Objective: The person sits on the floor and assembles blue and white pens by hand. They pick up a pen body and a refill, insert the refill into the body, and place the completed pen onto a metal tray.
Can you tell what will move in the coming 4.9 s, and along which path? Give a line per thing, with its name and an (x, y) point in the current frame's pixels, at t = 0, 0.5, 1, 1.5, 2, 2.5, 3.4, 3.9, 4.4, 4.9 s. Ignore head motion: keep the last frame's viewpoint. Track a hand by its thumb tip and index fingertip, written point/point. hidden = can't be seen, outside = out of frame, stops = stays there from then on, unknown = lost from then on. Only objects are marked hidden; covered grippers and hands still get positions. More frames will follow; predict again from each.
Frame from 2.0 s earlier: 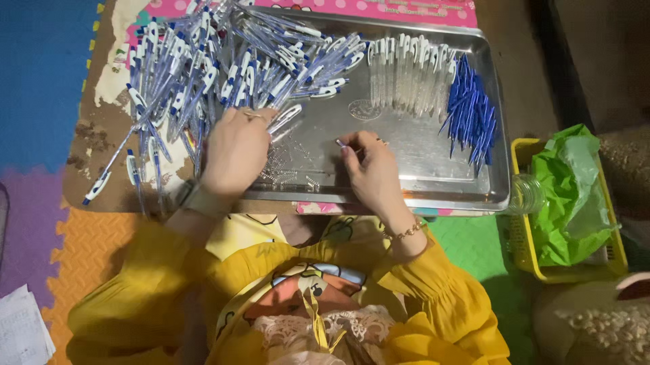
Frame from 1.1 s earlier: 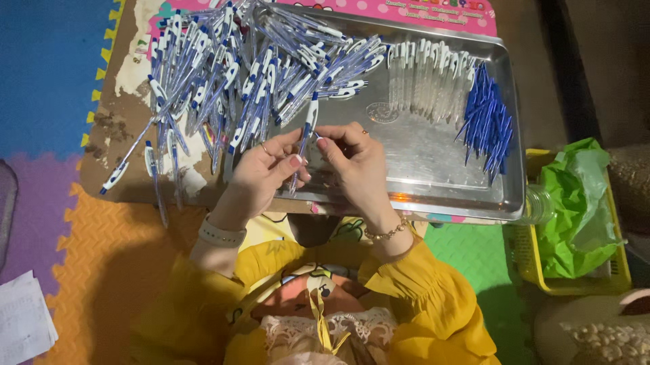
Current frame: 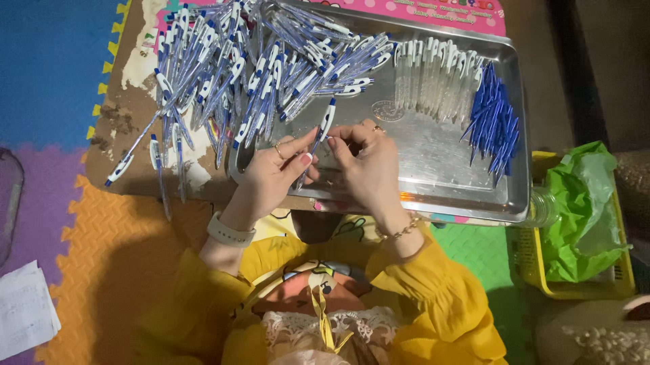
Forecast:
clear pen body with white clip: (317, 140) (316, 136) (318, 130) (319, 145) (319, 134) (315, 127) (315, 121) hidden hidden hidden
clear pen body with white clip: hidden hidden hidden hidden hidden hidden hidden hidden (305, 99) (313, 81)
thin blue ink refill: hidden hidden hidden hidden (348, 125) (343, 135) (505, 83) hidden hidden hidden
blue pen plunger: hidden hidden hidden (367, 116) (366, 133) (377, 135) (523, 82) (457, 114) hidden hidden
left hand: (308, 157)/(316, 133) (303, 157)/(311, 135) (303, 157)/(310, 131) (303, 157)/(316, 145) (309, 140)/(319, 132) (319, 145)/(317, 126) (315, 146)/(314, 126) (340, 163)/(335, 142) (288, 147)/(288, 141) (305, 98)/(301, 95)
right hand: (331, 139)/(329, 135) (331, 140)/(327, 136) (330, 142)/(328, 131) (401, 95)/(374, 89) (362, 119)/(354, 119) (372, 120)/(369, 128) (507, 81)/(512, 93) (436, 114)/(438, 110) (371, 135)/(372, 138) (366, 144)/(369, 141)

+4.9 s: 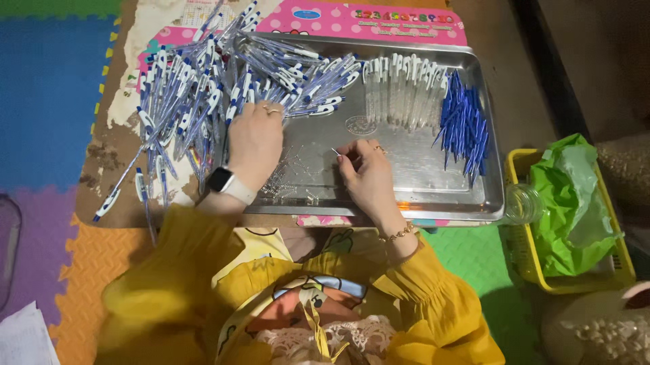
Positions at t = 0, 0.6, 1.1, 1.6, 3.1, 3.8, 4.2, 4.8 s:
clear pen body with white clip: (284, 103) (311, 141) (308, 149) (309, 150) (284, 169) (295, 160) (234, 173) (280, 143)
blue pen plunger: hidden hidden hidden hidden (365, 137) (343, 154) (356, 154) (353, 143)
small metal pin tool: (336, 153) (321, 151) hidden hidden hidden hidden hidden hidden
left hand: (280, 120)/(276, 117) (302, 179)/(304, 148) (297, 181)/(304, 153) (298, 181)/(306, 153) (259, 190)/(277, 178) (269, 163)/(285, 152) (203, 188)/(215, 178) (283, 161)/(277, 170)
right hand: (341, 157)/(343, 155) (322, 155)/(321, 147) (318, 156)/(317, 150) (319, 158)/(317, 153) (396, 117)/(366, 118) (320, 156)/(321, 162) (335, 150)/(335, 153) (329, 146)/(329, 136)

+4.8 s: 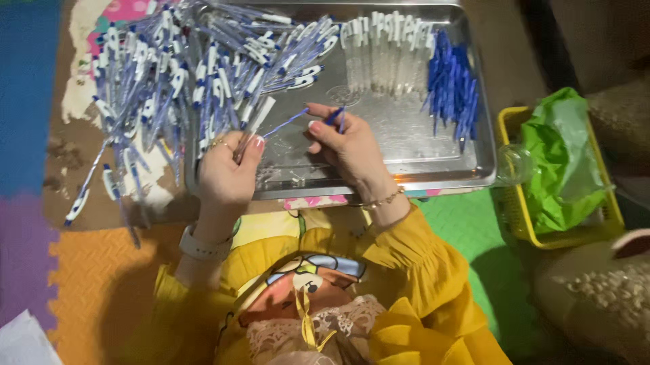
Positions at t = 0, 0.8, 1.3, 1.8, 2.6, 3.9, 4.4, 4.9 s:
clear pen body with white clip: (254, 124) (261, 145) (291, 114) (417, 45) hidden hidden hidden hidden
clear pen body with white clip: hidden hidden hidden hidden (219, 113) (286, 138) stops
thin blue ink refill: (284, 124) (484, 77) hidden hidden hidden hidden hidden hidden
blue pen plunger: (334, 117) (344, 143) (351, 162) (434, 48) hidden hidden hidden hidden
left hand: (261, 144)/(256, 153) (257, 164)/(251, 145) (316, 133)/(316, 100) (283, 188)/(288, 175) (219, 149)/(210, 122) (271, 169)/(277, 148) stops
right hand: (309, 123)/(308, 111) (475, 80)/(479, 90) (322, 165)/(321, 154) (419, 65)/(424, 65) (295, 142)/(281, 130) (294, 142)/(294, 138) stops

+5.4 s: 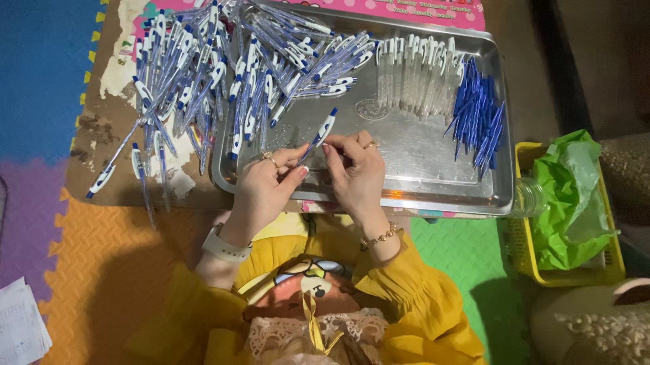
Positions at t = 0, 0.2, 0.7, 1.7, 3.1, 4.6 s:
clear pen body with white clip: (317, 139) (319, 136) (309, 160) (245, 120) (335, 128) hidden
blue pen plunger: hidden hidden (359, 132) (380, 140) (403, 165) hidden
left hand: (300, 170)/(307, 150) (299, 166)/(308, 146) (281, 176)/(295, 157) (211, 136)/(224, 116) (340, 166)/(349, 137) (271, 153)/(264, 120)
right hand: (328, 146)/(325, 142) (328, 144)/(327, 139) (389, 112)/(363, 117) (358, 138)/(360, 143) (367, 167)/(365, 154) (330, 151)/(332, 151)

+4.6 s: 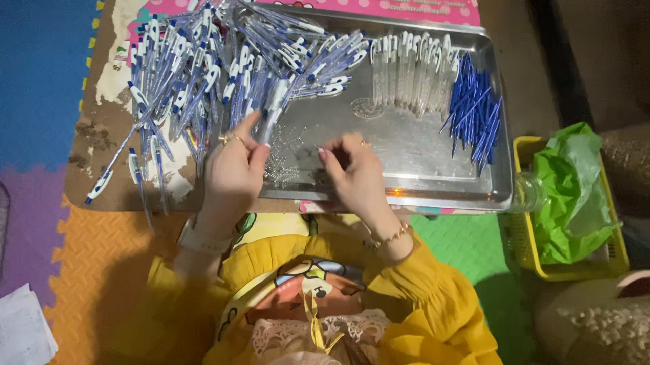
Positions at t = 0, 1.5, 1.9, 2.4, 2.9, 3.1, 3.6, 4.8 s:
clear pen body with white clip: (273, 112) (316, 137) (315, 145) (319, 148) (300, 152) (315, 144) (256, 145) (341, 135)
thin blue ink refill: hidden hidden hidden hidden hidden hidden (339, 133) (334, 171)
blue pen plunger: hidden hidden hidden hidden (351, 142) (339, 151) (384, 133) (367, 133)
left hand: (264, 155)/(256, 122) (295, 175)/(303, 153) (291, 169)/(302, 148) (277, 174)/(299, 159) (258, 157)/(276, 147) (288, 136)/(298, 137) (226, 160)/(227, 159) (323, 181)/(340, 165)
right hand: (323, 152)/(326, 151) (325, 143)/(325, 136) (343, 124)/(333, 117) (365, 116)/(343, 118) (372, 120)/(357, 124) (356, 126)/(335, 132) (366, 124)/(361, 133) (346, 136)/(348, 147)

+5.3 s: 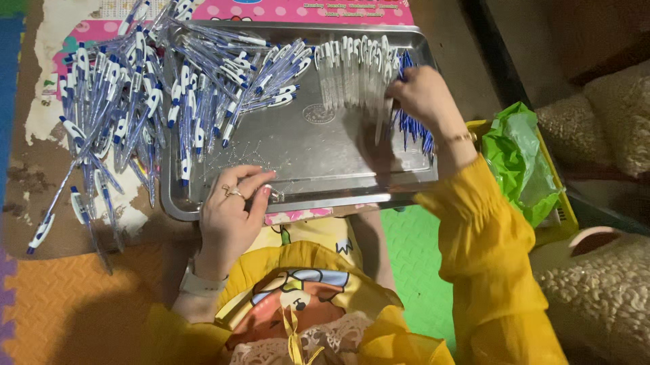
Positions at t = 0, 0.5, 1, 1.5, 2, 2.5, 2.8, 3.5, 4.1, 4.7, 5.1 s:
blue and white pen: hidden hidden hidden (198, 123) (189, 126) (255, 175) (281, 169) (250, 165) (256, 172) stops
thin blue ink refill: (404, 76) (434, 70) (407, 110) (378, 154) (374, 145) (405, 135) (406, 140) stops
small metal pin tool: hidden hidden hidden (303, 158) hidden hidden hidden (266, 157) hidden hidden hidden
left hand: (265, 189)/(271, 176) (267, 188)/(275, 178) (247, 192)/(256, 182) (207, 151)/(191, 133) (169, 155)/(168, 158) (219, 190)/(220, 181) (251, 172)/(254, 159) (250, 174)/(241, 139) (257, 181)/(253, 148) stops
right hand: (391, 89)/(391, 100) (422, 72)/(425, 91) (389, 111)/(388, 127) (306, 162)/(306, 157) (389, 157)/(389, 145) (414, 148)/(422, 142) (313, 180)/(311, 170) (270, 160)/(267, 154) (263, 165)/(261, 160) (269, 160)/(264, 162) (267, 172)/(263, 166)

